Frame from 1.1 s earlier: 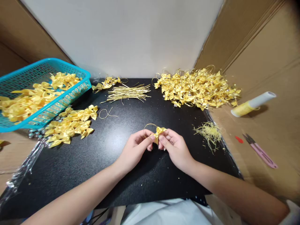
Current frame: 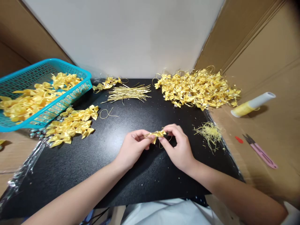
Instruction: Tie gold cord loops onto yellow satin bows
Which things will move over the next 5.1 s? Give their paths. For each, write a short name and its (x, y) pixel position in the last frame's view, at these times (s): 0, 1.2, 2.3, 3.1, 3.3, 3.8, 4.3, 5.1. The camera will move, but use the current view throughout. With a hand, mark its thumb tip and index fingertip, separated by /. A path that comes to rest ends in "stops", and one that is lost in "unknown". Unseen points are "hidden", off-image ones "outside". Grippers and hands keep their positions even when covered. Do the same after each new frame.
yellow satin bow with gold loop: (157, 135) (154, 133) (149, 126) (150, 126) (150, 128) (152, 133) (154, 137) (158, 132)
thin gold cord: (160, 140) (164, 131) (180, 125) (193, 121) (192, 121) (197, 118) (197, 120) (170, 105)
left hand: (157, 136)/(153, 141) (155, 135)/(151, 141) (148, 128)/(145, 132) (148, 129)/(145, 132) (147, 130)/(145, 133) (150, 133)/(148, 140) (151, 137)/(147, 141) (174, 119)/(171, 138)
right hand: (163, 136)/(163, 136) (171, 127)/(170, 131) (247, 128)/(251, 132) outside/(296, 117) outside/(298, 115) (285, 100)/(297, 98) (287, 98)/(297, 97) (195, 67)/(193, 70)

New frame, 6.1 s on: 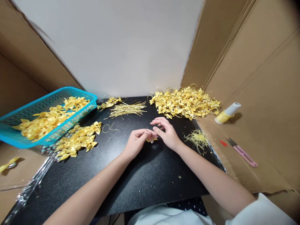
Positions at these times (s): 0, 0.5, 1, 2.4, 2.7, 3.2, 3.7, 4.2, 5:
left hand: (152, 133)/(152, 141) (148, 130)/(148, 135) (150, 132)/(150, 136) (148, 128)/(148, 136) (145, 131)/(145, 139) (146, 132)/(141, 139) (147, 132)/(144, 140) (145, 128)/(146, 135) (148, 134)/(148, 134)
right hand: (154, 128)/(151, 126) (152, 132)/(146, 132) (151, 133)/(149, 133) (149, 135)/(148, 133) (151, 134)/(148, 133) (149, 136)/(148, 138) (147, 140)/(150, 142) (155, 134)/(156, 136) (161, 124)/(162, 126)

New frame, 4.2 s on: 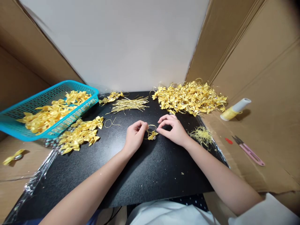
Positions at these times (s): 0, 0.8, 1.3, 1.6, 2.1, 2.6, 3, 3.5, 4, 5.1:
thin gold cord: (152, 128) (157, 123) (158, 122) (159, 122) (152, 131) stops
left hand: (147, 124)/(148, 130) (151, 129)/(150, 130) (149, 131)/(149, 133) (149, 132)/(150, 132) (151, 132)/(150, 130) (152, 132)/(149, 131) (152, 133)/(151, 131) (152, 130)/(151, 134) stops
right hand: (157, 129)/(159, 131) (163, 119)/(164, 121) (167, 115)/(168, 115) (165, 116)/(165, 118) (156, 129)/(155, 127) (155, 128)/(154, 131) (156, 128)/(155, 130) (154, 129)/(152, 131) (156, 129)/(155, 129) (154, 130)/(155, 133)

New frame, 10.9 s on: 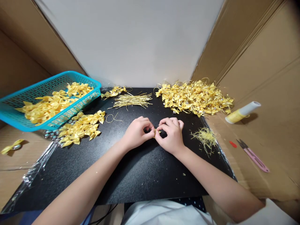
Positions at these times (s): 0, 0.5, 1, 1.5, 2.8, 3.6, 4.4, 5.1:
left hand: (153, 131)/(152, 134) (152, 131)/(152, 134) (153, 131)/(152, 134) (152, 131)/(152, 134) (152, 131)/(152, 134) (159, 136)/(156, 139) (155, 133)/(155, 136) (154, 133)/(154, 136)
right hand: (157, 130)/(158, 133) (158, 130)/(159, 133) (157, 129)/(158, 132) (157, 131)/(157, 130) (160, 129)/(161, 132) (161, 127)/(161, 131) (163, 128)/(162, 131) (165, 128)/(166, 132)

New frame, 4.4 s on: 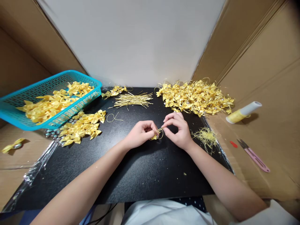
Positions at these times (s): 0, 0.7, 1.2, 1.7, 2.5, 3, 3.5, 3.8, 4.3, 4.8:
thin gold cord: (160, 129) (162, 130) (161, 127) (164, 129) (156, 130) (152, 128) (152, 128) (152, 124) (154, 126) (155, 125)
left hand: (156, 133)/(156, 135) (155, 133)/(155, 135) (155, 133)/(154, 135) (154, 132)/(153, 134) (154, 126)/(152, 130) (151, 124)/(149, 126) (152, 124)/(151, 126) (148, 125)/(148, 124) (152, 136)/(152, 135) (154, 133)/(152, 136)
right hand: (164, 127)/(163, 130) (166, 128)/(167, 131) (165, 123)/(165, 125) (170, 116)/(171, 119) (159, 133)/(161, 131) (155, 136)/(157, 136) (152, 138)/(152, 135) (156, 134)/(155, 133) stops

